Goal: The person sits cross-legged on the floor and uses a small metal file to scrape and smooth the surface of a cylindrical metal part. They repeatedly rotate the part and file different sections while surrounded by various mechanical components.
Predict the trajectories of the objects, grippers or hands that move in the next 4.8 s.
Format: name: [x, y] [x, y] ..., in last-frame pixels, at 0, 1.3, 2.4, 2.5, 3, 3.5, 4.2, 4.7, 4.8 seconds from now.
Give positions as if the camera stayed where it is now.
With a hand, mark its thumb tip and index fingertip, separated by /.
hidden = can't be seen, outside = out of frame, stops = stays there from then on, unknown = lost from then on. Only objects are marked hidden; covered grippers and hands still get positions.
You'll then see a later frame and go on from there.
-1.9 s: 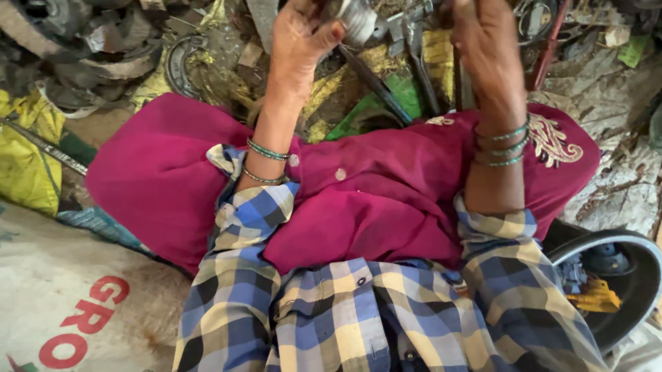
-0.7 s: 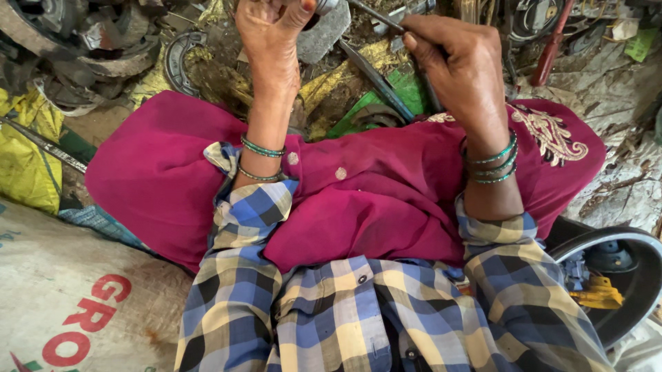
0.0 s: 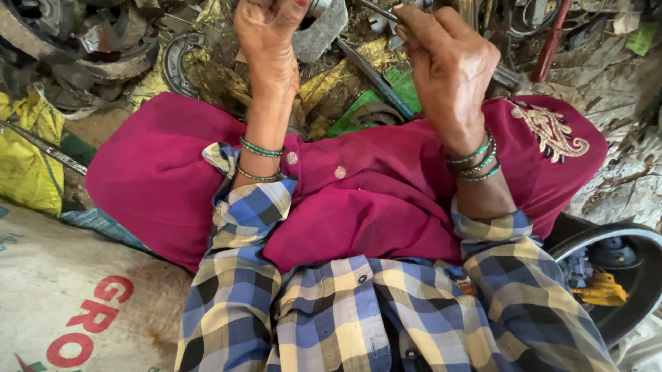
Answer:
small grooved metal piston: [319, 4] [344, 19] [382, 27] [383, 28] [388, 41] [387, 21] [364, 36] [368, 41] [366, 43]
left hand: [305, 2]/[290, 5] [320, 15]/[330, 11] [388, 51]/[382, 5] [385, 48]/[379, 0] [384, 61]/[390, 15] [376, 60]/outside [394, 45]/[357, 15] [381, 26]/[342, 30] [378, 27]/[336, 32]
right hand: [409, 34]/[407, 17] [429, 4]/[429, 7] outside outside outside/[407, 6] outside [393, 8]/[392, 22] [384, 20]/[383, 21] [382, 25]/[382, 26]

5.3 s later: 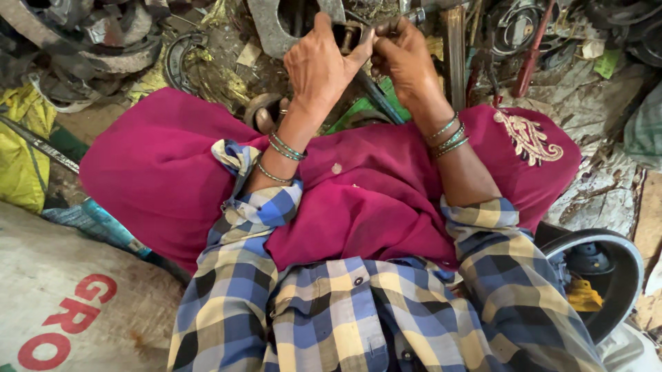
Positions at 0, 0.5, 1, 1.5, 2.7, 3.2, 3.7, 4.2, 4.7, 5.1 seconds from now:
small grooved metal piston: [350, 37] [352, 30] [351, 17] [331, 9] outside [370, 9] [376, 13] [376, 21] [380, 21] [372, 26]
left hand: [373, 34]/[327, 36] [348, 15]/[324, 38] [336, 3]/[342, 23] outside/[336, 29] outside [372, 34]/outside [374, 43]/outside [379, 50]/outside [383, 53]/outside [385, 53]/outside
right hand: [376, 36]/[382, 30] [364, 46]/[373, 28] [363, 43]/[372, 26] [388, 18]/[390, 13] [393, 28]/[389, 4] [383, 40]/outside [385, 39]/outside [396, 29]/[396, 1] [414, 5]/outside [401, 20]/outside

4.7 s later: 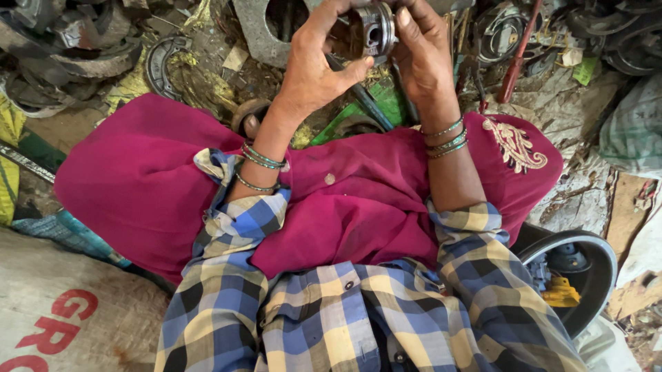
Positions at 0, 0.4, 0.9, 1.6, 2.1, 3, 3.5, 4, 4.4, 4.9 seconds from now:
small grooved metal piston: [371, 30] [364, 34] [355, 28] [370, 33] [364, 36] [346, 35] [357, 26] [361, 30] [357, 32] [353, 35]
left hand: [375, 62]/[361, 1] [377, 62]/outside [364, 39]/[353, 2] [374, 64]/outside [374, 62]/[354, 1] [351, 23]/[338, 7] [370, 50]/[346, 7] [364, 56]/[344, 13] [370, 52]/[351, 10] [365, 42]/[346, 12]
right hand: [406, 14]/outside [393, 30]/[381, 3] [374, 67]/outside [408, 23]/[373, 22] [395, 27]/[368, 18] [368, 54]/[351, 22] [384, 41]/[361, 22] [396, 24]/[365, 35] [390, 34]/[359, 19] [382, 32]/[356, 26]

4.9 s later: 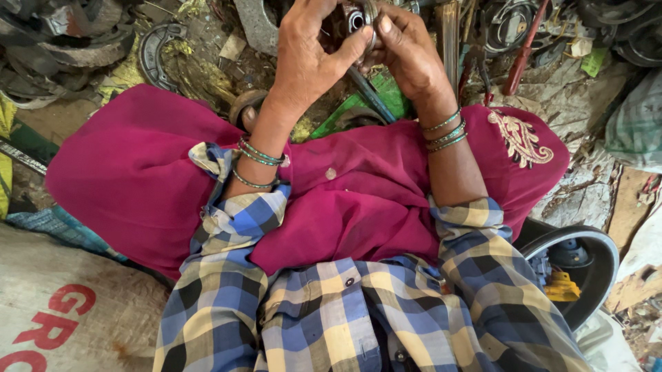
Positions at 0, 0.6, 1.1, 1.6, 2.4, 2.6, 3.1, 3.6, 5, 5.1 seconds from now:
left hand: [367, 31]/outside [372, 25]/outside [349, 12]/outside [342, 9]/outside [339, 8]/outside [335, 7]/outside outside [313, 0]/outside outside/[355, 19] outside/[352, 15]
right hand: [386, 19]/[359, 13] [390, 19]/[364, 20] [372, 37]/[351, 11] [374, 20]/[365, 11] [381, 19]/[368, 5] [381, 17]/[370, 3] [373, 22]/[373, 9] [380, 18]/[385, 18] [369, 23]/[365, 11] [371, 25]/[365, 12]

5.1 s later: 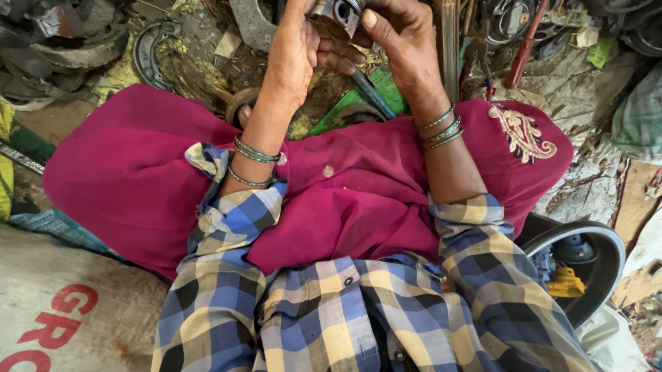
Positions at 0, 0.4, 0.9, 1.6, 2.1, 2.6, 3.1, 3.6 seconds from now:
small grooved metal piston: [339, 14] [337, 19] [339, 20] [350, 17] [358, 12] [354, 13] [355, 4] [355, 7]
left hand: outside/[348, 10] outside/[357, 29] outside/[357, 34] outside/[349, 19] [339, 7]/outside [347, 18]/outside [336, 6]/outside outside
right hand: [367, 19]/[361, 6] [370, 24]/[365, 8] [367, 28]/[362, 8] [377, 15]/outside outside [383, 4]/outside [356, 32]/outside [359, 19]/outside

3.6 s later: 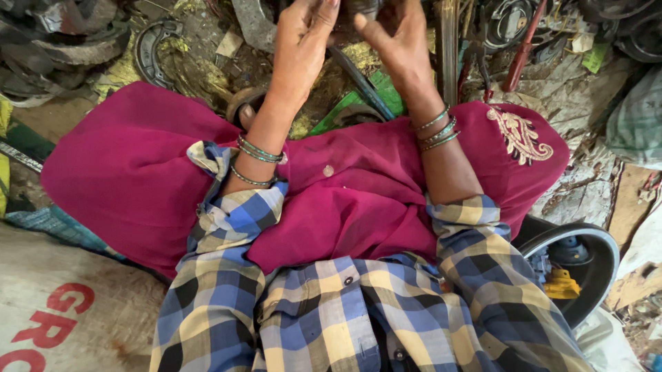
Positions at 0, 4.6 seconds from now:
right hand: [360, 20]/outside [316, 63]/[334, 8]

